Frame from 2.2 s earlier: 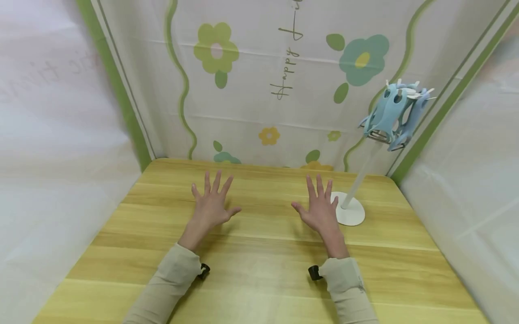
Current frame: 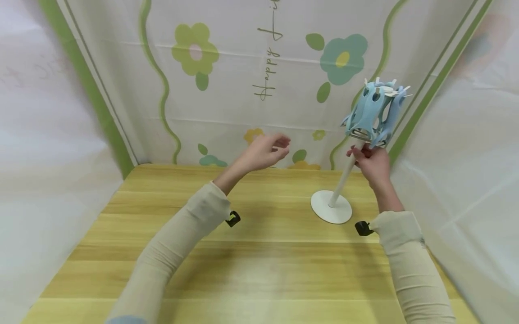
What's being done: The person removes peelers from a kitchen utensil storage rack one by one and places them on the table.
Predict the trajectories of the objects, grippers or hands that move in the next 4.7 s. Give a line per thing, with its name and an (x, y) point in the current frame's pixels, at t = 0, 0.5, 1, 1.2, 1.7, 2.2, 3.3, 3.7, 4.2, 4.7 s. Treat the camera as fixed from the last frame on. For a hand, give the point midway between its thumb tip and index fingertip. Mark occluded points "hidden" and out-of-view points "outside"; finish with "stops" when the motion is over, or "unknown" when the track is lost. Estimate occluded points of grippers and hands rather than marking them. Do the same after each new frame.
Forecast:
light blue peeler: (369, 114) (369, 114) (369, 114) (369, 114) (369, 116) (368, 111) (336, 141) (326, 157) (313, 179) (305, 199)
left hand: (291, 146) (323, 132) (354, 116) (362, 112) (369, 111) (370, 108) (338, 141) (330, 157) (317, 178) (309, 199)

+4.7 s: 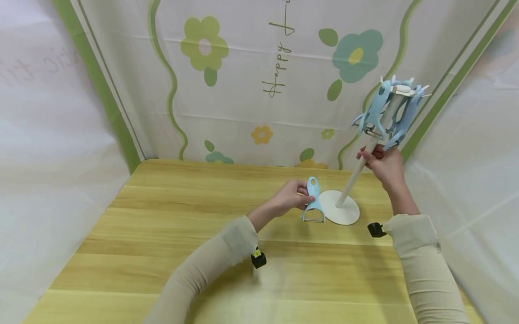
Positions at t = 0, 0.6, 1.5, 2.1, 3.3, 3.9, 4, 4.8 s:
light blue peeler: (313, 200) (306, 221) (303, 228) stops
left hand: (317, 199) (309, 220) (304, 229) (299, 228) (310, 193) (330, 171) (336, 165) (359, 127)

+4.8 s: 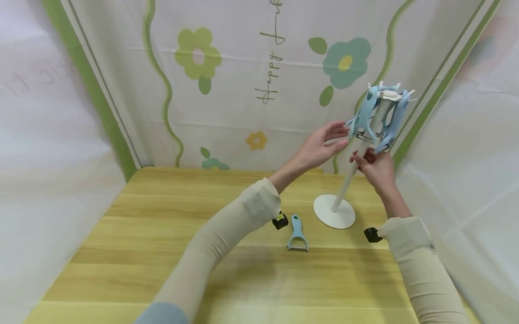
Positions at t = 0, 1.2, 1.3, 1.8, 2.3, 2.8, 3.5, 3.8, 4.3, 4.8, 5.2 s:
light blue peeler: (365, 114) (365, 112) (365, 112) (362, 109) (365, 105) (353, 111) (339, 127) (330, 137) (316, 157) (303, 177) (297, 191)
left hand: (349, 131) (368, 109) (368, 110) (365, 105) (367, 102) (361, 112) (344, 128) (335, 137) (320, 157) (306, 176) (299, 187)

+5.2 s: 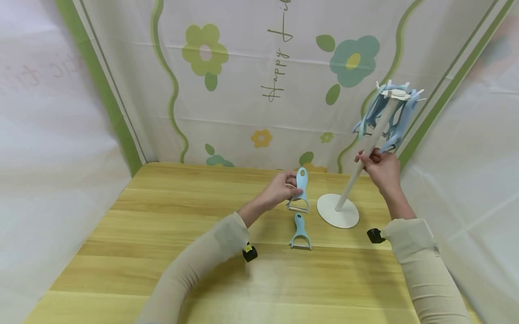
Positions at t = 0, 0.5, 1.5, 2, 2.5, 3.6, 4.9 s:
light blue peeler: (301, 190) (289, 206) (281, 222) (282, 226) stops
left hand: (303, 186) (291, 198) (283, 214) (282, 222) (280, 225) (296, 194) (378, 104)

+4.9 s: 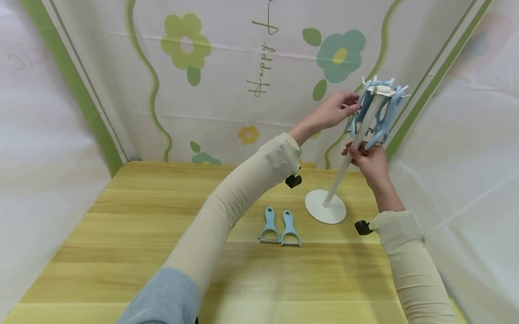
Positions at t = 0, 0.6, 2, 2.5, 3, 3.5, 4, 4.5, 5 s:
light blue peeler: (358, 107) (356, 105) (343, 99) (326, 113) (311, 133) (298, 150) (280, 171) (270, 186) (260, 200)
left hand: (364, 100) (363, 97) (350, 98) (333, 111) (317, 131) (305, 148) (285, 168) (275, 185) (264, 198)

